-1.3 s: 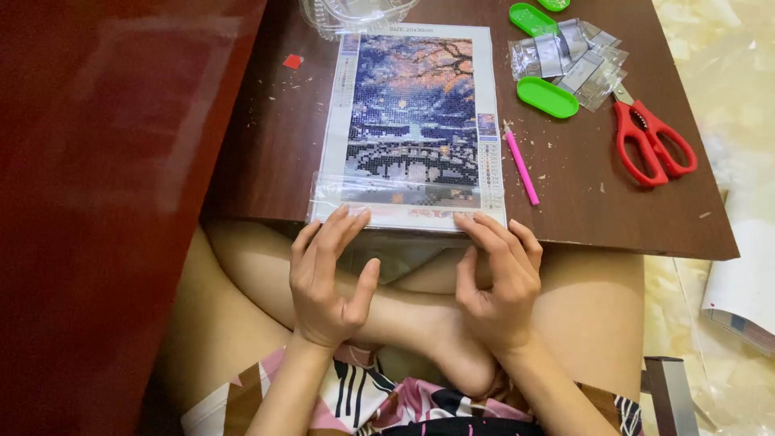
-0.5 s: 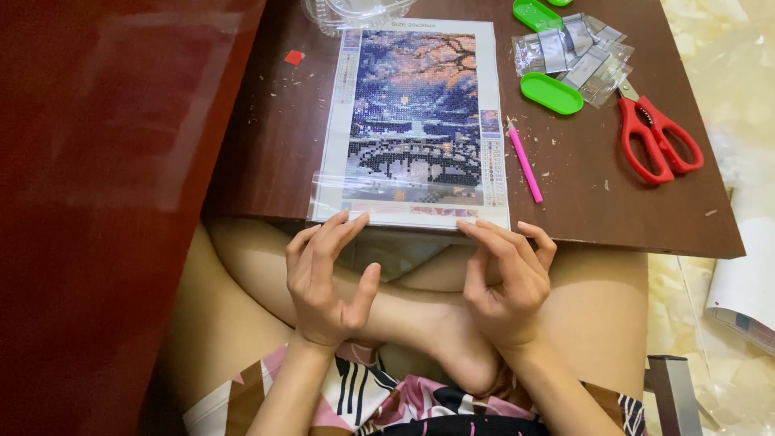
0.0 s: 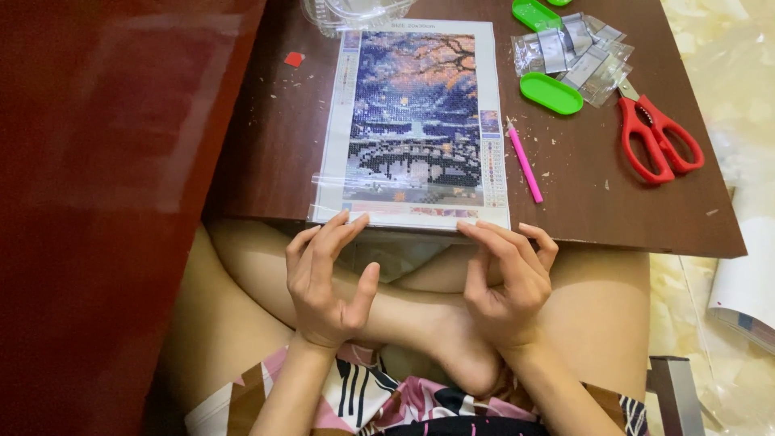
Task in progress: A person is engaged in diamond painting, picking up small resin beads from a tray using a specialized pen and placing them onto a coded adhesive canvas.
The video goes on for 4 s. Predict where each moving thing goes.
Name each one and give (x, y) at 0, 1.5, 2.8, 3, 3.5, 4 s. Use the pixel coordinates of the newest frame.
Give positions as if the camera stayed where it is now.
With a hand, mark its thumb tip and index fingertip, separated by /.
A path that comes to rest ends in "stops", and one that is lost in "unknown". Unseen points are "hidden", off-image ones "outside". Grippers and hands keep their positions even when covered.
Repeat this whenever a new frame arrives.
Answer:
left hand: (379, 261)/(360, 223) (420, 239)/(426, 197) (437, 207)/(433, 170) (432, 212)/(430, 172) (485, 155)/(480, 119) (546, 116)/(551, 94)
right hand: (488, 239)/(463, 229) (449, 244)/(472, 186) (448, 236)/(454, 199) (448, 230)/(454, 195) (544, 155)/(543, 150) (622, 86)/(641, 67)

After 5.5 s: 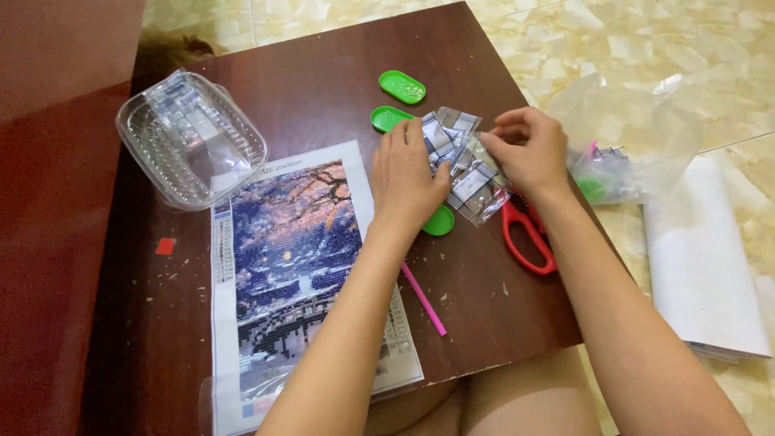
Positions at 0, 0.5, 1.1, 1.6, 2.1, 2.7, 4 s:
small clear bag of dark beads: (480, 157) (485, 141) (512, 129) (462, 216) (460, 198) (441, 190) (431, 183)
left hand: (445, 167)/(418, 123) (467, 179)/(433, 130) (466, 138)/(454, 126) (442, 209)/(434, 199) (393, 238)/(385, 232) (383, 223)/(380, 217) (417, 188)/(414, 188)
right hand: (486, 140)/(497, 126) (509, 127)/(521, 111) (549, 117)/(572, 97) (499, 197)/(521, 182) (457, 211)/(472, 200) (442, 202)/(453, 181) (432, 199)/(442, 176)

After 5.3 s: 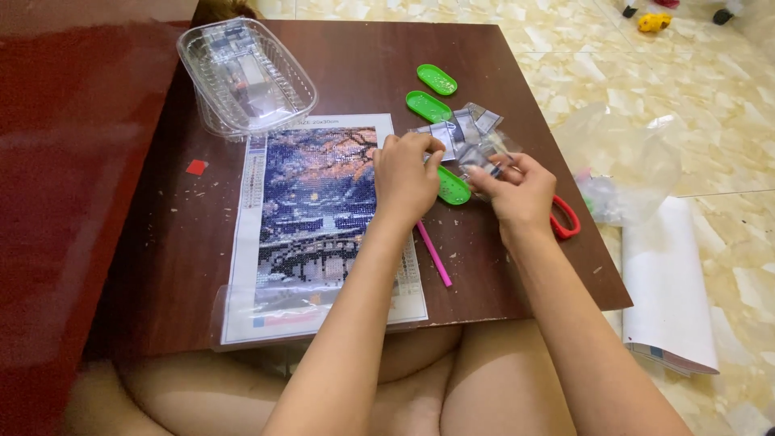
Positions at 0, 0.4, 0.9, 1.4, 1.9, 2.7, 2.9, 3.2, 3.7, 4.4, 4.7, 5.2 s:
pink diamond painting pen: (432, 251) (432, 251) (432, 251) (432, 251) (432, 251) (432, 251) (434, 231) (445, 222) (468, 203) (440, 194) (407, 181) (395, 153)
green oval bead tray: (452, 187) (452, 187) (452, 187) (452, 187) (452, 187) (452, 187) (452, 187) (452, 187) (452, 187) (429, 181) (397, 176) (360, 184)
small clear bag of dark beads: (483, 157) (473, 154) (473, 146) (467, 140) stops
left hand: (438, 157)/(442, 154) (460, 147)/(457, 153) (467, 134)/(466, 142) (401, 185)/(433, 169) (307, 234)/(328, 212) (257, 248)/(256, 239) (276, 226)/(267, 210) (335, 184)/(323, 164) (311, 174)/(312, 168) (289, 173)/(288, 156) (294, 179)/(292, 165) (328, 194)/(315, 171)
right hand: (473, 170)/(493, 159) (496, 155)/(493, 154) (471, 159)/(484, 148) (480, 131)/(493, 123) (445, 201)/(459, 172) (443, 208)/(455, 188) (432, 236)/(449, 224) (445, 260)/(442, 240) (452, 207)/(474, 178) (432, 202)/(460, 179) (397, 191)/(417, 165) (391, 141)/(382, 135)

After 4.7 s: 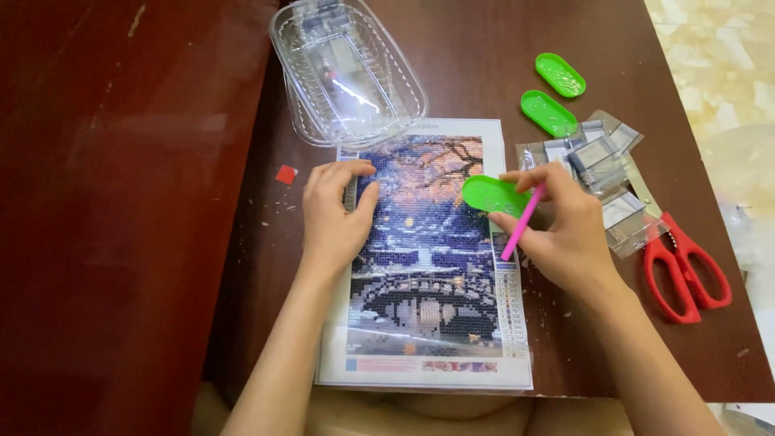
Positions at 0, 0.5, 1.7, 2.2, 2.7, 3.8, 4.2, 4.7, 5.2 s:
pink diamond painting pen: (524, 220) (523, 195) (474, 169) (467, 166) (499, 142) (502, 198) (496, 198) (495, 199) (516, 147)
green oval bead tray: (496, 196) (450, 200) (447, 211) stops
left hand: (375, 188)/(375, 173) (413, 208)/(399, 181) (449, 218)/(432, 198) (447, 215)/(430, 199) (445, 216)/(429, 199) (449, 239)/(436, 201) stops
right hand: (495, 214)/(526, 188) (503, 163)/(489, 150) (451, 153)/(447, 160) (459, 154)/(439, 156) (469, 134)/(462, 129) (470, 195)/(471, 203) (466, 198)/(466, 203) (465, 198)/(464, 203) (486, 144)/(484, 155)

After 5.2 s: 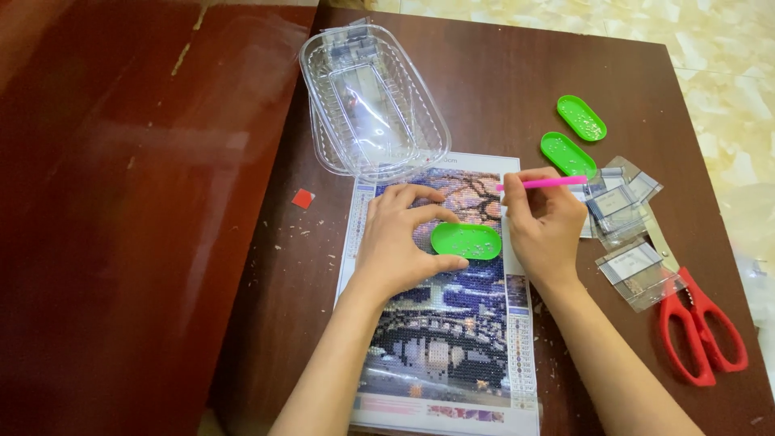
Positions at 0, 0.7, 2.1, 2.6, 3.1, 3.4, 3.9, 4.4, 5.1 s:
pink diamond painting pen: (545, 183) (515, 173) (561, 237) (565, 234) (553, 233) (532, 238) (537, 233) (542, 196) (519, 190)
right hand: (511, 174)/(507, 184) (485, 172)/(490, 181) (552, 210)/(534, 193) (548, 208)/(538, 187) (523, 218)/(507, 233) (497, 227)/(494, 244) (502, 225)/(496, 241) (509, 186)/(500, 207) (486, 186)/(483, 204)

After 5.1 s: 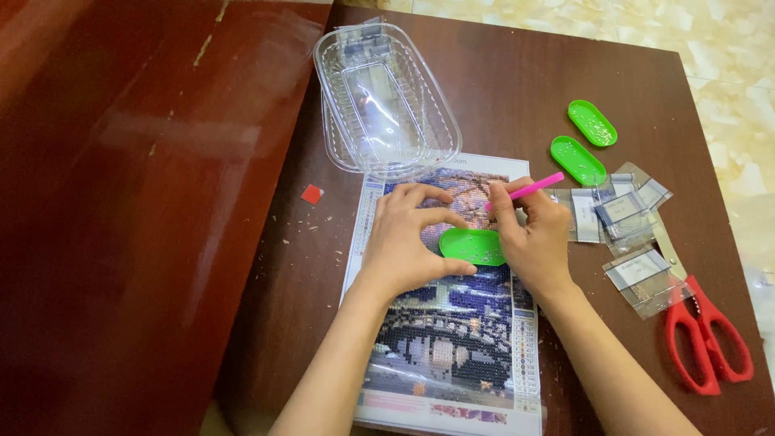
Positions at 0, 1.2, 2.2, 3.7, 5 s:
pink diamond painting pen: (527, 190) (537, 260) (524, 264) stops
left hand: (472, 275)/(464, 233) (473, 269)/(468, 229) (328, 182)/(367, 172) (371, 263)/(370, 224) (378, 267)/(370, 225)
right hand: (494, 186)/(490, 204) (498, 249)/(504, 223) (479, 262)/(494, 229) stops

